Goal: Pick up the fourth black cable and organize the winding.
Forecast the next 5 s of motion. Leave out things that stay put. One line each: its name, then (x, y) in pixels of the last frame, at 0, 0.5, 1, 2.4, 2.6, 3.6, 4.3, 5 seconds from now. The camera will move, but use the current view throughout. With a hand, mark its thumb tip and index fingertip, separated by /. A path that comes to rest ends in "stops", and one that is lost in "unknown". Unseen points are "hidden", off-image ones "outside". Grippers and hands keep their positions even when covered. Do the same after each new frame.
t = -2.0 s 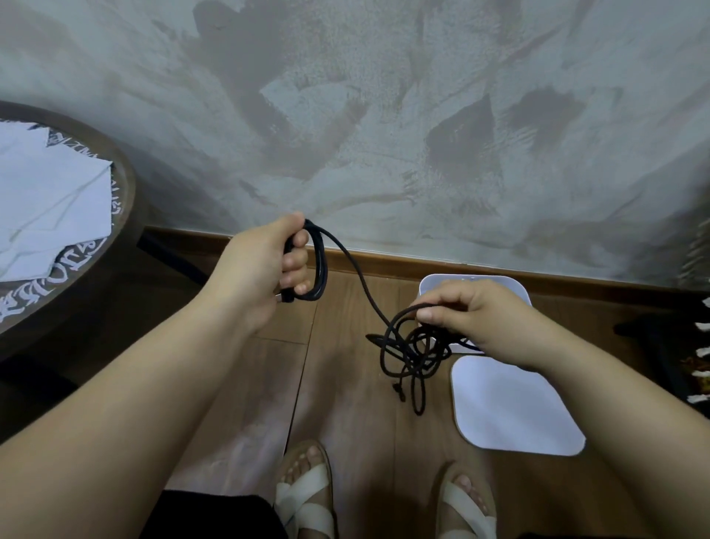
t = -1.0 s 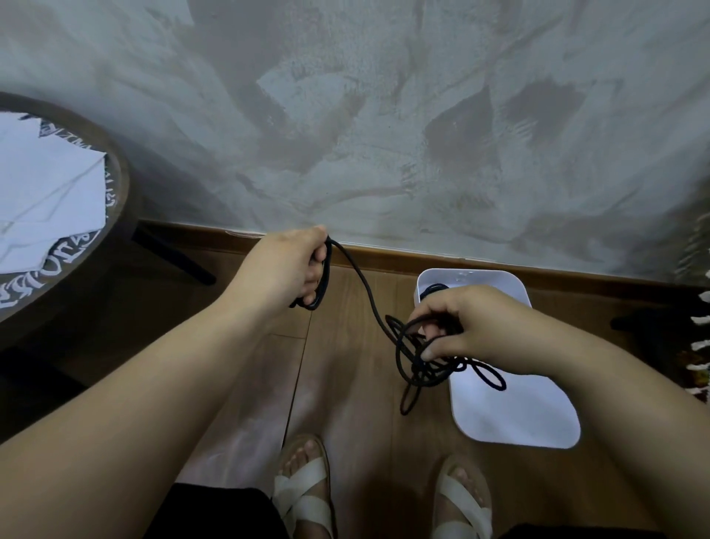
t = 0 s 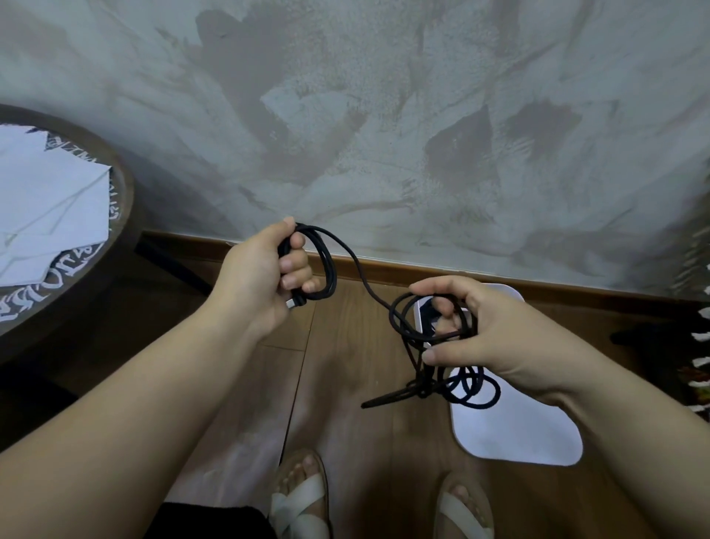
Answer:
black USB cable: (397, 320) (422, 359) (429, 352) (437, 357) (433, 353) (387, 371) (413, 354) (399, 390)
left hand: (296, 216)/(297, 242) (327, 228)/(333, 262) (364, 249)/(361, 284) (408, 312)/(386, 329) (416, 315)/(394, 335) (400, 292)/(385, 295) (390, 303)/(367, 336) (429, 319)/(391, 360)
right hand: (417, 368)/(403, 296) (437, 296)/(409, 310) (448, 267)/(430, 287) (424, 301)/(421, 267) (423, 297)/(426, 249) (400, 319)/(414, 334) (418, 312)/(391, 302) (391, 347)/(376, 337)

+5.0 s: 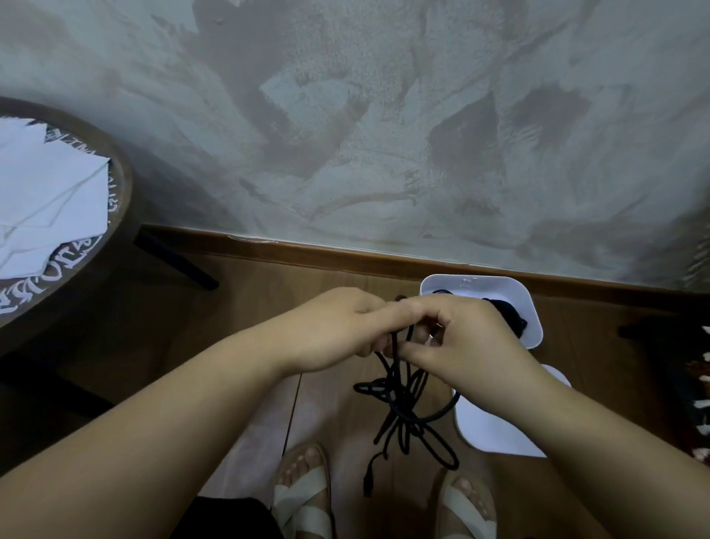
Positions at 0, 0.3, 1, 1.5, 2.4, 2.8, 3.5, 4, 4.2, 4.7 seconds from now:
black USB cable: (399, 383) (412, 380) (409, 326) (410, 352) (424, 411) (456, 389) (365, 307) (394, 326) (401, 333) (397, 301)
left hand: (430, 311)/(391, 353) (405, 296)/(386, 334) (354, 263)/(357, 268) (429, 264)/(413, 301) (437, 281)/(417, 311) (478, 284)/(425, 336) (344, 196)/(324, 239) (337, 203)/(323, 243) (362, 219)/(347, 261) (326, 214)/(321, 248)
right hand: (392, 340)/(376, 329) (387, 340)/(405, 354) (437, 257)/(431, 283) (412, 260)/(405, 281) (397, 343)/(393, 348) (418, 327)/(454, 307) (386, 340)/(371, 328) (413, 292)/(404, 314) (410, 291)/(404, 308) (451, 266)/(431, 283)

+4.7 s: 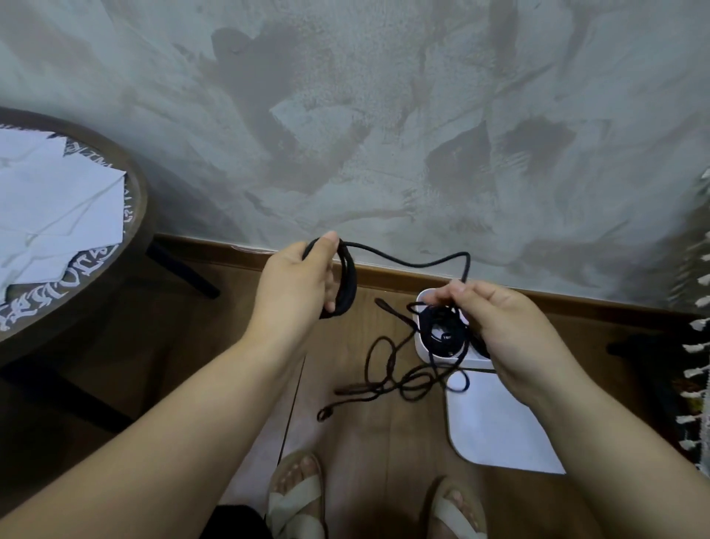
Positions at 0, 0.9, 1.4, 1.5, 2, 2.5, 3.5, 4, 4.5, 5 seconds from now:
black USB cable: (394, 313) (387, 352) (432, 378) (429, 366) (381, 321) (382, 316) (387, 298) (366, 290) (373, 298) (389, 349)
left hand: (330, 231)/(326, 263) (322, 216)/(337, 248) (422, 301)/(407, 337) (438, 296)/(412, 332) (393, 258)/(369, 291) (367, 232)/(352, 271) (346, 217)/(335, 258) (313, 212)/(311, 244) (303, 219)/(304, 248) (407, 274)/(383, 287)
right hand: (444, 283)/(426, 297) (395, 354)/(397, 361) (419, 331)/(425, 334) (420, 322)/(427, 315) (400, 342)/(397, 307) (380, 330)/(383, 329) (447, 300)/(433, 320) (426, 305)/(420, 315) (411, 347)/(421, 367) (384, 355)/(369, 355)

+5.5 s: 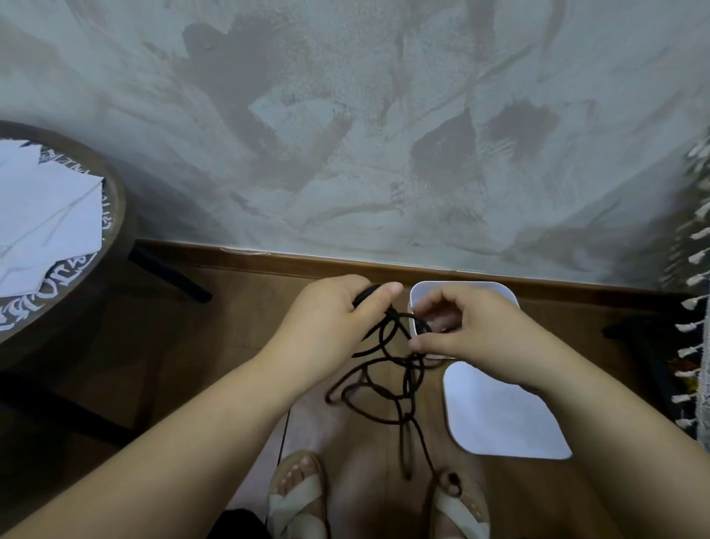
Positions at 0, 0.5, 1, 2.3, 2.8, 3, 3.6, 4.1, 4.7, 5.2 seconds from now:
black USB cable: (388, 356) (378, 328) (398, 338) (420, 298) (403, 371) (399, 370) (382, 320) (359, 312) (374, 345) (405, 332)
left hand: (399, 278)/(360, 315) (388, 289)/(341, 305) (402, 292)/(368, 327) (360, 285)/(340, 255) (420, 301)/(396, 325) (419, 282)/(403, 322) (356, 227)/(351, 268) (335, 221)/(324, 260) (350, 252)/(333, 286) (318, 243)/(300, 283)
right hand: (403, 344)/(408, 320) (423, 282)/(423, 290) (415, 296)/(396, 273) (457, 246)/(446, 285) (387, 294)/(383, 309) (399, 286)/(393, 302) (400, 341)/(393, 322) (379, 355)/(381, 350) (407, 348)/(401, 351) (430, 366)/(465, 348)

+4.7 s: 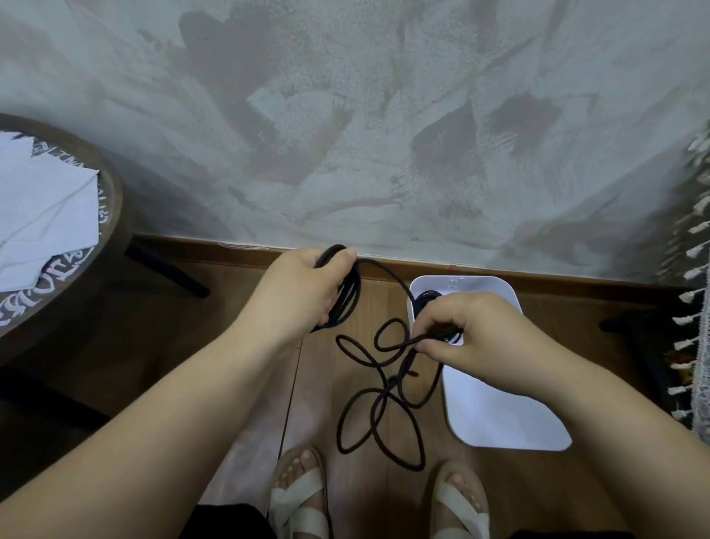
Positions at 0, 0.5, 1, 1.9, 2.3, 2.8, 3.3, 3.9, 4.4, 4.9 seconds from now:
black USB cable: (377, 339) (409, 325) (393, 311) (401, 304) (386, 255) (381, 278) (379, 325) (393, 294) (397, 290) (386, 276)
left hand: (352, 245)/(336, 279) (320, 237)/(302, 277) (352, 265)/(339, 296) (372, 298)/(328, 318) (343, 225)/(316, 267) (346, 225)/(329, 262) (357, 251)/(335, 287) (313, 247)/(299, 283) (330, 240)/(313, 275) (307, 200)/(299, 238)
right hand: (411, 341)/(405, 345) (434, 359)/(469, 341) (445, 304)/(435, 310) (480, 269)/(452, 259) (449, 271)/(444, 249) (487, 229)/(463, 249) (405, 309)/(406, 314) (468, 257)/(460, 289) (494, 242)/(476, 255) (446, 303)/(443, 292)

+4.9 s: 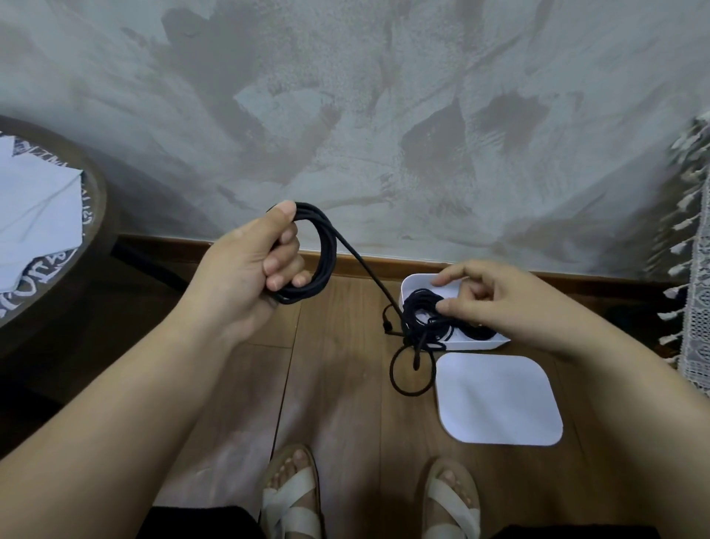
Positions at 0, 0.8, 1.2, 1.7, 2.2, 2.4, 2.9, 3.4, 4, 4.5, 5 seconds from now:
black USB cable: (372, 276) (389, 299) (399, 354) (397, 336) (439, 279) (411, 306) (408, 374) (360, 307) (365, 292) (370, 278) (368, 266)
left hand: (292, 200)/(283, 239) (361, 269)/(340, 302) (415, 303)/(382, 349) (363, 266)/(387, 294) (367, 353)/(376, 355) (384, 251)/(373, 227) (429, 308)/(411, 345) (333, 221)/(325, 263) (297, 212)/(295, 249) (289, 205)/(285, 243) (290, 214)/(283, 250)
right hand: (432, 302)/(429, 291) (442, 300)/(404, 280) (390, 343)/(373, 335) (392, 285)/(400, 321) (471, 221)/(464, 252) (420, 247)/(415, 275) (380, 272)/(390, 291) (397, 335)/(388, 338) (429, 320)/(416, 286) (448, 320)/(423, 315) (472, 287)/(458, 275)

